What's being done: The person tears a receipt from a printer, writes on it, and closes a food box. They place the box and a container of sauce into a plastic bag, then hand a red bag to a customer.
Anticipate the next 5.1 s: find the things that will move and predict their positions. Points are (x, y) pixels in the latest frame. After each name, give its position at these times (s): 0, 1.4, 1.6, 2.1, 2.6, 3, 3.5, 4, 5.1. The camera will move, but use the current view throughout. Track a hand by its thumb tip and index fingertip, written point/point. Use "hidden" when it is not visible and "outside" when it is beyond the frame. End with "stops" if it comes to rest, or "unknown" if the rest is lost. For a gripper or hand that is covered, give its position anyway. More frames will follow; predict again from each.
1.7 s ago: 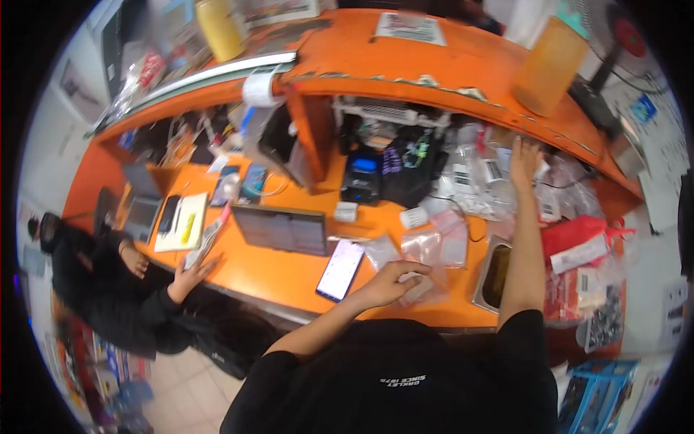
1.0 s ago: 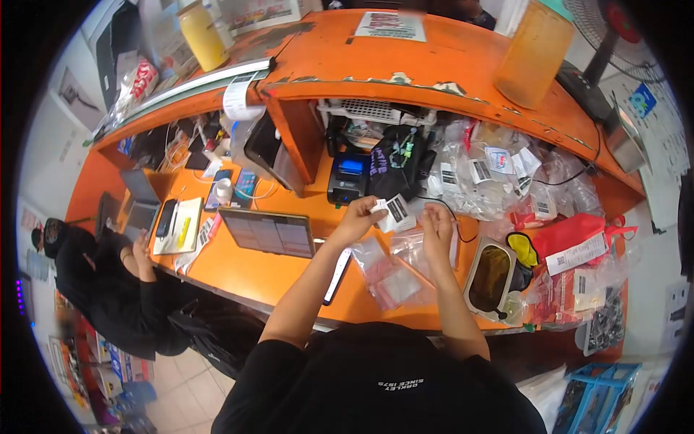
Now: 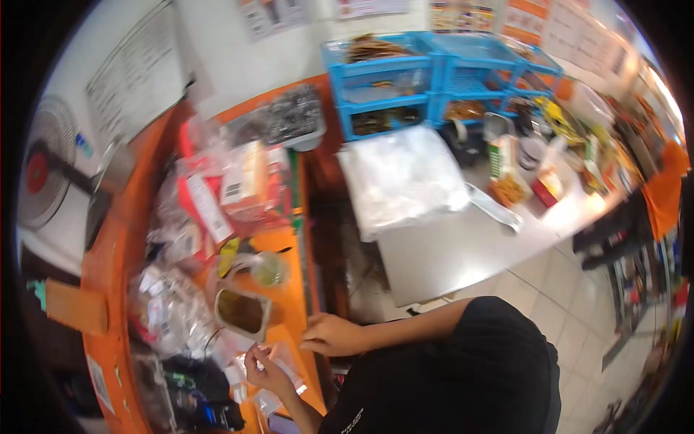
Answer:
long receipt with QR code: (241, 363) (481, 214) stops
orange pen: hidden hidden hidden hidden hidden hidden (542, 245) (559, 212) (542, 210)
left hand: (255, 347)/(255, 341) (486, 227)/(479, 209) (484, 229)/(478, 209) (480, 221)/(476, 206) (271, 357)/(267, 357) (295, 355)/(285, 356) (487, 226)/(480, 209) (486, 224)/(479, 195) (487, 227)/(477, 196)
right hand: (306, 347)/(310, 340) (498, 133)/(496, 134) (494, 124)/(495, 124) (527, 233)/(522, 232) (463, 287)/(459, 282) (467, 290)/(457, 268) (524, 233)/(522, 245) (548, 202)/(542, 203) (539, 211)/(537, 204)

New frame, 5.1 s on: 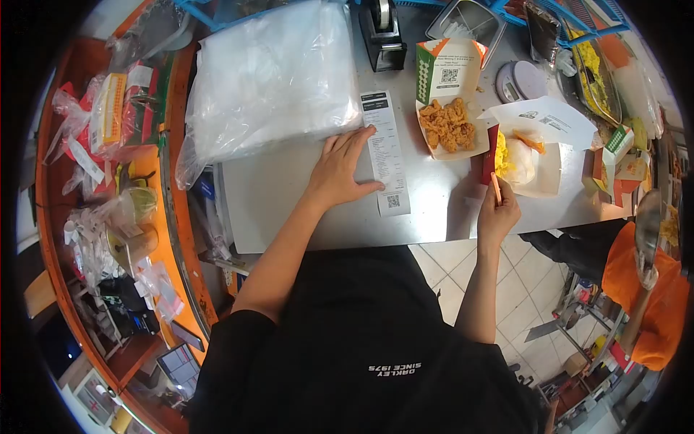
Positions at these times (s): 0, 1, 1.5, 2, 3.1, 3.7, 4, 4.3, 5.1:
orange pen: (497, 189) (488, 189) (483, 189) (474, 187) (474, 187) (474, 188) (454, 213) (437, 223) (424, 227)
red box of rice and egg: (523, 161) (519, 161) (523, 161) (537, 170) (547, 174) (551, 176) (554, 160) stops
left hand: (380, 183)/(374, 127) (380, 181)/(369, 155) (380, 181)/(368, 155) (376, 181)/(371, 155) (378, 183)/(372, 156) (379, 183)/(372, 156) (380, 182)/(371, 154) (379, 181)/(370, 146) (381, 184)/(378, 142)
right hand: (492, 188)/(495, 175) (487, 183)/(490, 177) (487, 189)/(488, 175) (486, 186)/(490, 180) (486, 185)/(490, 184) (486, 186)/(490, 185) (461, 199)/(463, 193) (428, 195)/(414, 188) (412, 196)/(413, 188)

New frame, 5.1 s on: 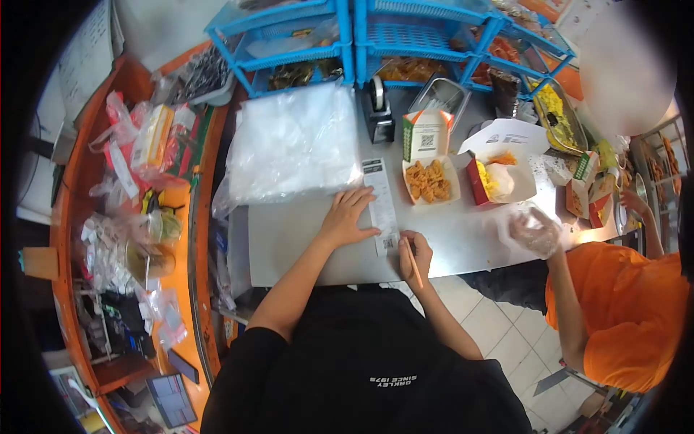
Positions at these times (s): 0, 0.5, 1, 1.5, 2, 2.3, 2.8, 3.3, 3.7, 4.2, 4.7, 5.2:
long receipt with QR code: (382, 207) (382, 207) (382, 207) (396, 197) (453, 172) (453, 172) (453, 172) (448, 169) (533, 168) (535, 207) stops
orange pen: (413, 263) (420, 259) (418, 257) (432, 279) (421, 292) (406, 290) (502, 216) (456, 191) (539, 196) (546, 233) (546, 247) (548, 246)
small fried chicken box: (428, 161) (428, 161) (428, 161) (428, 161) (428, 161) (428, 161) (428, 161) (445, 140) (432, 152) (478, 160) (486, 158) (499, 160)
box of noodles, egg and chicken: hidden hidden hidden (540, 289) (540, 289) (493, 267) (400, 242) (385, 235) stops
left hand: (377, 228)/(374, 195) (377, 233)/(374, 197) (377, 233)/(373, 197) (394, 208)/(390, 204) (404, 190)/(402, 171) (418, 244)/(416, 238) (335, 210)/(332, 203) (444, 127)/(448, 99) (445, 123)/(451, 112) (484, 114)/(492, 110) (481, 118)/(485, 113) (489, 136)/(482, 133)
right hand: (402, 238)/(403, 232) (412, 233)/(407, 233) (411, 232)/(402, 237) (430, 252)/(419, 255) (406, 271)/(405, 271) (403, 288)/(393, 283) (496, 211)/(497, 210) (468, 190)/(470, 183) (526, 182)/(525, 183) (536, 214)/(535, 214) (544, 220)/(542, 219) (546, 218)/(546, 217)

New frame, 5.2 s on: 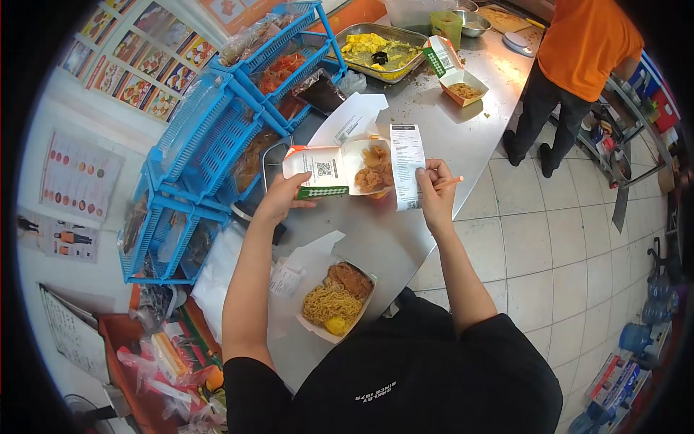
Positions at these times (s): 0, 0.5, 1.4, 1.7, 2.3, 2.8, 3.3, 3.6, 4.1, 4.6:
long receipt with QR code: (408, 166) (406, 169) (372, 134) (377, 146) hidden hidden hidden hidden hidden hidden
orange pen: (448, 182) (448, 187) (380, 140) (433, 156) (424, 136) (300, 223) (317, 269) (327, 296) (344, 335) (343, 331)
box of noodles, egg and chicken: (337, 298) (337, 298) (337, 298) (337, 298) (335, 300) (339, 300) (316, 258) stops
short white receipt: (286, 279) (286, 279) (286, 279) (286, 279) (286, 279) (266, 261) (230, 246) (202, 276) (314, 339) (307, 327)
left hand: (309, 171)/(311, 168) (319, 177)/(290, 174) (228, 276)/(216, 268) (233, 305)/(221, 296) (275, 278)/(254, 263) (301, 321)/(300, 306) (276, 268)/(276, 264) (208, 265)/(208, 258) (317, 337)/(309, 334) (326, 332)/(311, 323)
right hand: (419, 166)/(419, 164) (418, 168)/(418, 166) (380, 145)/(387, 142) (419, 155)/(421, 161) (411, 132)/(410, 142) (297, 218)/(305, 229) (261, 199)/(258, 196) (276, 237)/(278, 226) (344, 327)/(336, 327) (343, 331)/(338, 330)

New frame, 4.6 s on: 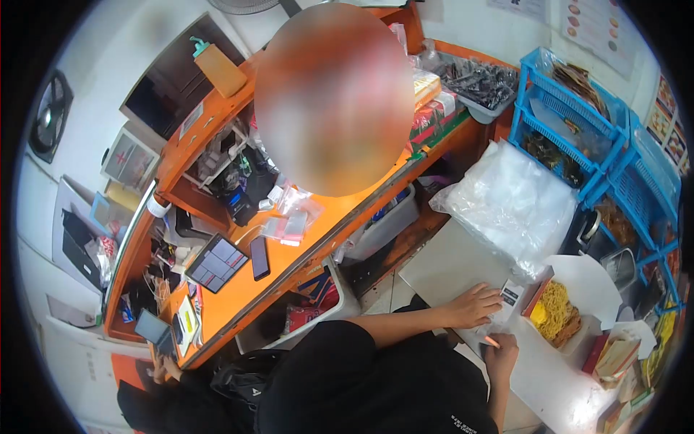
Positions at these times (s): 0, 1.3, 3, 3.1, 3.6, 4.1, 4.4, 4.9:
orange pen: (491, 342) hidden hidden hidden (492, 323) (524, 368) (516, 351) (504, 352)
orange squeeze bottle with teal cap: (220, 69) (262, 31) (268, 24) (270, 25) (280, 37) (280, 37) (280, 37) hidden
left hand: (487, 319)/(500, 306) (281, 43)/(256, 44) (292, 36)/(254, 41) (294, 36)/(254, 43) (475, 264)/(488, 250) (490, 331)/(509, 310) stops
right hand: (491, 341)/(493, 337) (495, 322)/(502, 328) (492, 326)/(505, 328) (492, 330)/(507, 328) (487, 329)/(500, 321) (538, 350)/(523, 341) (514, 327)/(510, 329) (507, 328)/(508, 334)

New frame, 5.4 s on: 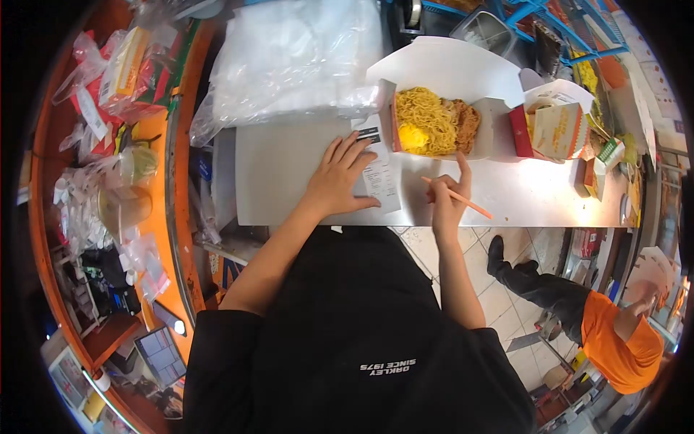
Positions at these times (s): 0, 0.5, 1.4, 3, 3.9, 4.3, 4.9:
orange pen: (460, 197) (410, 199) (414, 203) (437, 200) (398, 186) (384, 161) (384, 161)
right hand: (437, 178)/(454, 155) (387, 180)/(392, 183) (389, 185)/(395, 192) (408, 176)/(406, 175) (398, 201)/(411, 209) (490, 134)/(494, 135) (524, 106)/(535, 92)

